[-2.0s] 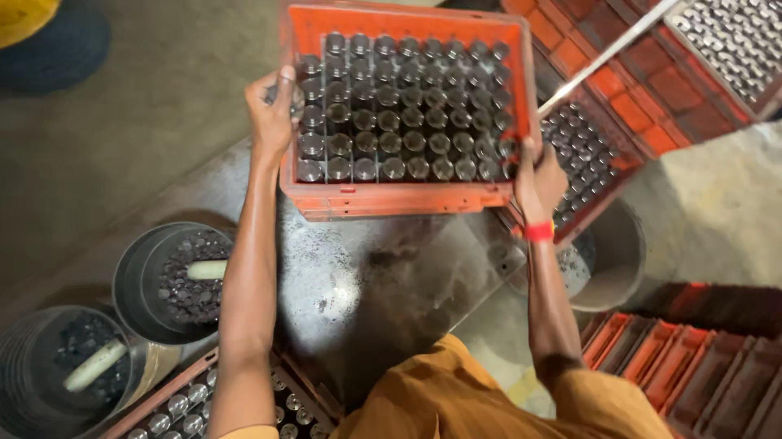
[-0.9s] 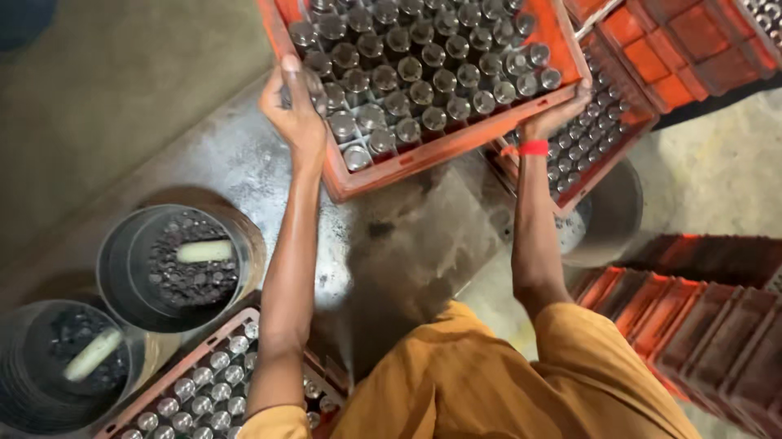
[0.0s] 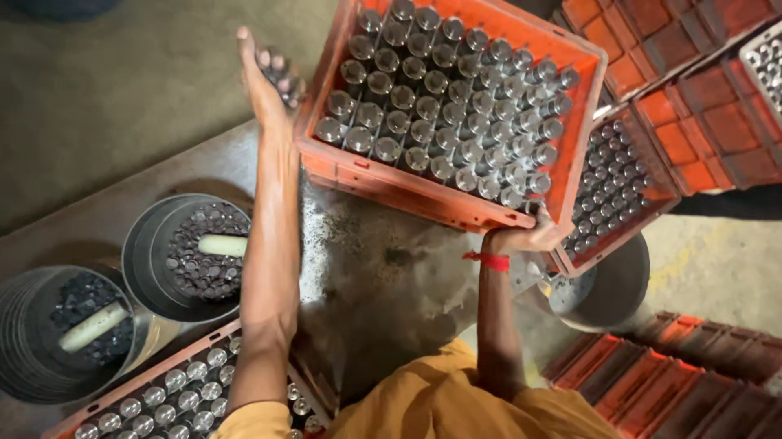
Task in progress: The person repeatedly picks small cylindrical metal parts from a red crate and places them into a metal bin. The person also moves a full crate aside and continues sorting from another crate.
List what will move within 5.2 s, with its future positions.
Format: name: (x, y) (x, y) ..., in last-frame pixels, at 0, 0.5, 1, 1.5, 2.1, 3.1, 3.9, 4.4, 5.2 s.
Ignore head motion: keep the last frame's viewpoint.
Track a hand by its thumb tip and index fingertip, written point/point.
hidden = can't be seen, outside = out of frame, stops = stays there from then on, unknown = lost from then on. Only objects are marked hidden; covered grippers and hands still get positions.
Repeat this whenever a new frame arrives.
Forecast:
orange-red crate of metal cylinders: (450, 107) (480, 104) (475, 112) (465, 100) (496, 95) (529, 63) (551, 102) stops
handful of small dark discs: (282, 80) (348, 134) (353, 170) (317, 107) (422, 152) (470, 76) (392, 271) (364, 318) (312, 396)
left hand: (235, 28)/(261, 58) (300, 105)/(324, 124) (345, 142)/(363, 155) (279, 78)/(309, 103) (427, 128)/(432, 140) (478, 43)/(486, 73) (374, 242)/(385, 265) (343, 292)/(357, 317) (295, 364)/(305, 384)
right hand: (549, 214)/(550, 209) (623, 125)/(612, 117) (619, 139)/(607, 138) (595, 146)/(588, 141) (655, 67)/(640, 71) (667, 83)/(650, 84) (551, 244)/(556, 237) (665, 210)/(771, 233) (521, 398)/outside

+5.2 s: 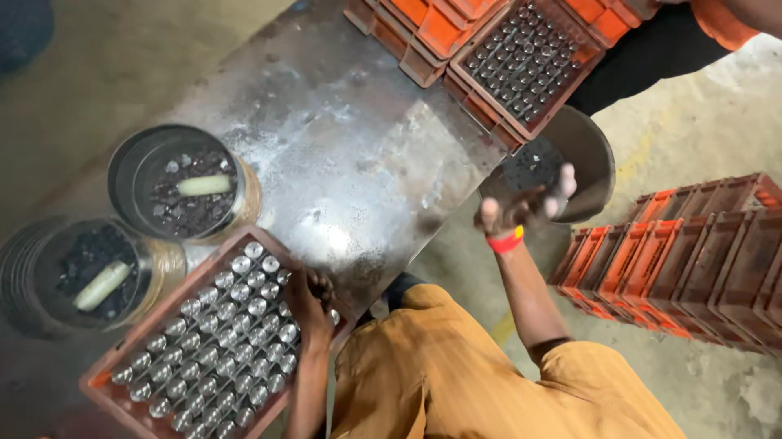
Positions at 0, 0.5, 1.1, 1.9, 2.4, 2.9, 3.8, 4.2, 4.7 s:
handful of small dark discs: (320, 290) (326, 355) (299, 416) outside (256, 430) (236, 434) (286, 403) (256, 437) (250, 437)
left hand: (297, 265)/(311, 282) (297, 344)/(321, 352) (264, 420)/(273, 398) outside/(219, 433) (229, 415)/(237, 401) (208, 429)/(222, 419) (253, 406)/(266, 392) (234, 423)/(248, 412) (225, 429)/(237, 432)
right hand: (489, 198)/(547, 196) (368, 253)/(359, 236) (297, 426)/(281, 414) (240, 413)/(241, 404) (240, 436)/(239, 420) (252, 401)/(247, 388) (251, 428)/(245, 416) (244, 434)/(231, 422) (282, 404)/(262, 397)

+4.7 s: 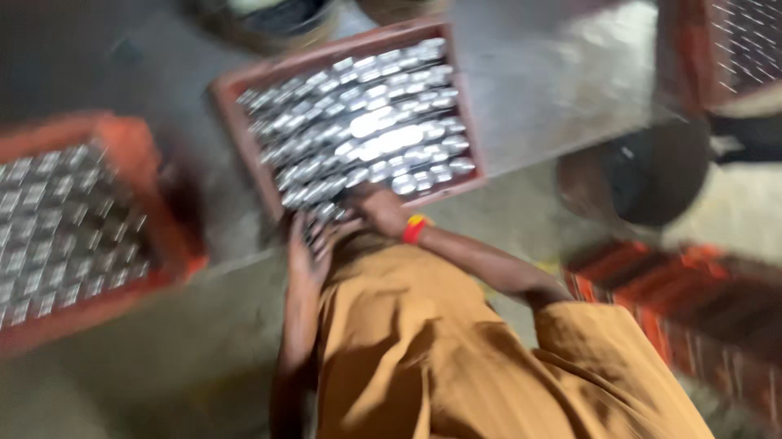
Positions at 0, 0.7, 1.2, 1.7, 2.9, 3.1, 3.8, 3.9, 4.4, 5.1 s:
handful of small dark discs: (319, 232) (346, 210) (325, 226) (319, 229) (329, 228) (339, 229) (373, 208) (370, 213) (352, 228) (350, 294)
left hand: (300, 212)/(309, 220) (331, 192)/(341, 192) (308, 207)/(325, 212) (296, 203)/(317, 221) (309, 212)/(324, 212) (320, 211)/(334, 212) (361, 188)/(362, 183) (363, 195)/(366, 192) (337, 209)/(347, 208) (327, 286)/(341, 280)
right hand: (357, 220)/(344, 204) (359, 194)/(356, 183) (362, 190)/(364, 178) (494, 147)/(555, 97) (389, 196)/(387, 189) (380, 195)/(384, 187) (369, 203)/(370, 192) (371, 207)/(371, 193) (423, 184)/(423, 176) (376, 190)/(372, 183)

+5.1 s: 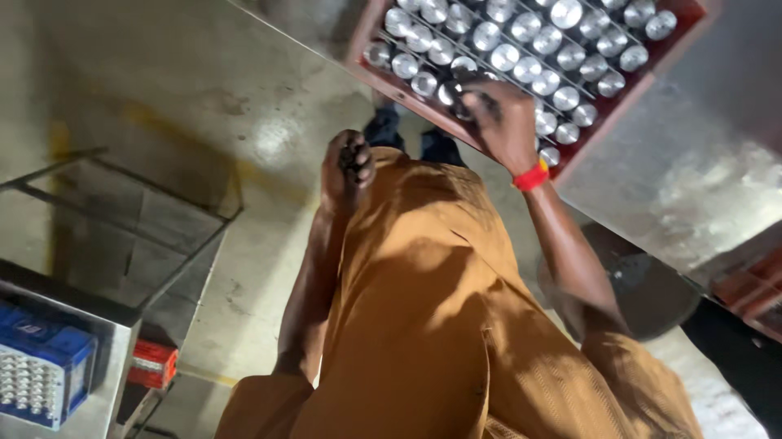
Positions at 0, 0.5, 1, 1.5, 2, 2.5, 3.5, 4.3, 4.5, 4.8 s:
handful of small dark discs: (352, 161) (304, 139) (308, 117) (329, 112) (400, 124) (492, 161) (467, 144) (376, 67) (344, 42) (358, 36)
left hand: (341, 135)/(356, 142) (294, 113)/(307, 123) (298, 92)/(312, 103) (324, 81)/(335, 90) (403, 95)/(413, 102) (502, 131)/(502, 135) (476, 115)/(486, 123) (372, 31)/(400, 37) (329, 11)/outside outside
right hand: (469, 101)/(471, 91) (416, 65)/(424, 56) (422, 91)/(421, 78) (431, 108)/(442, 100) (491, 115)/(498, 116) (531, 147)/(533, 140) (534, 169)/(544, 162) (427, 58)/(435, 45) (413, 41)/(428, 40) (423, 28)/(435, 25)

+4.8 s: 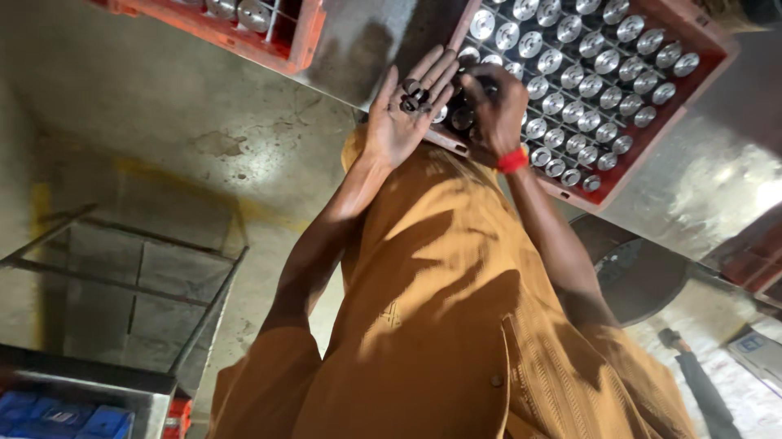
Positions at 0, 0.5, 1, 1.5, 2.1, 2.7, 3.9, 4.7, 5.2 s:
handful of small dark discs: (413, 96) (442, 113) (425, 124) (434, 119) (439, 130) (462, 143) (496, 132) (533, 159) (524, 153)
left hand: (393, 66)/(440, 49) (430, 84)/(471, 69) (419, 98)/(430, 105) (437, 100)/(448, 97) (435, 104)/(446, 106) (470, 114)/(478, 116) (457, 99)/(523, 93) (527, 131)/(557, 122) (518, 150)/(522, 141)
right hand: (464, 79)/(471, 74) (487, 131)/(496, 124) (492, 105)/(496, 101) (474, 97)/(479, 92) (485, 107)/(493, 106) (508, 131)/(514, 120) (516, 119)/(527, 115) (541, 170)/(548, 159) (537, 162)/(542, 154)

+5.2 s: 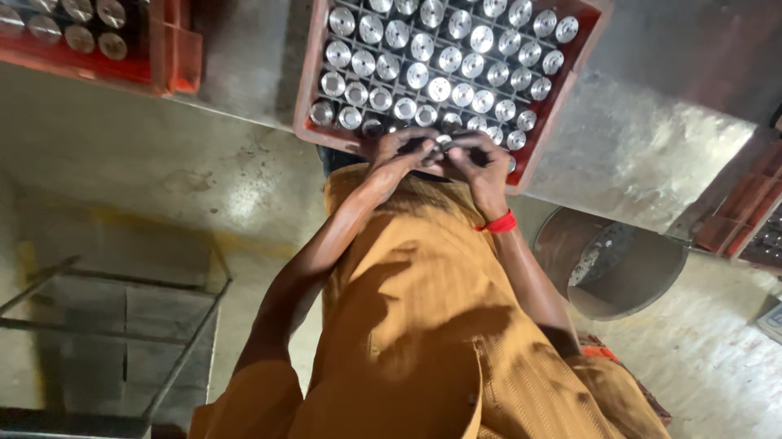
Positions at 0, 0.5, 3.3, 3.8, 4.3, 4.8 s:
handful of small dark discs: (437, 145) hidden hidden (433, 130) (418, 140) (453, 148)
left hand: (430, 143)/(436, 133) (393, 129)/(399, 127) (342, 42)/(335, 31) (436, 109)/(456, 114) (421, 114)/(431, 127) (462, 126)/(454, 118)
right hand: (450, 152)/(455, 142) (456, 121)/(464, 115) outside (438, 137)/(437, 132) (490, 142)/(497, 138) (466, 149)/(474, 133)

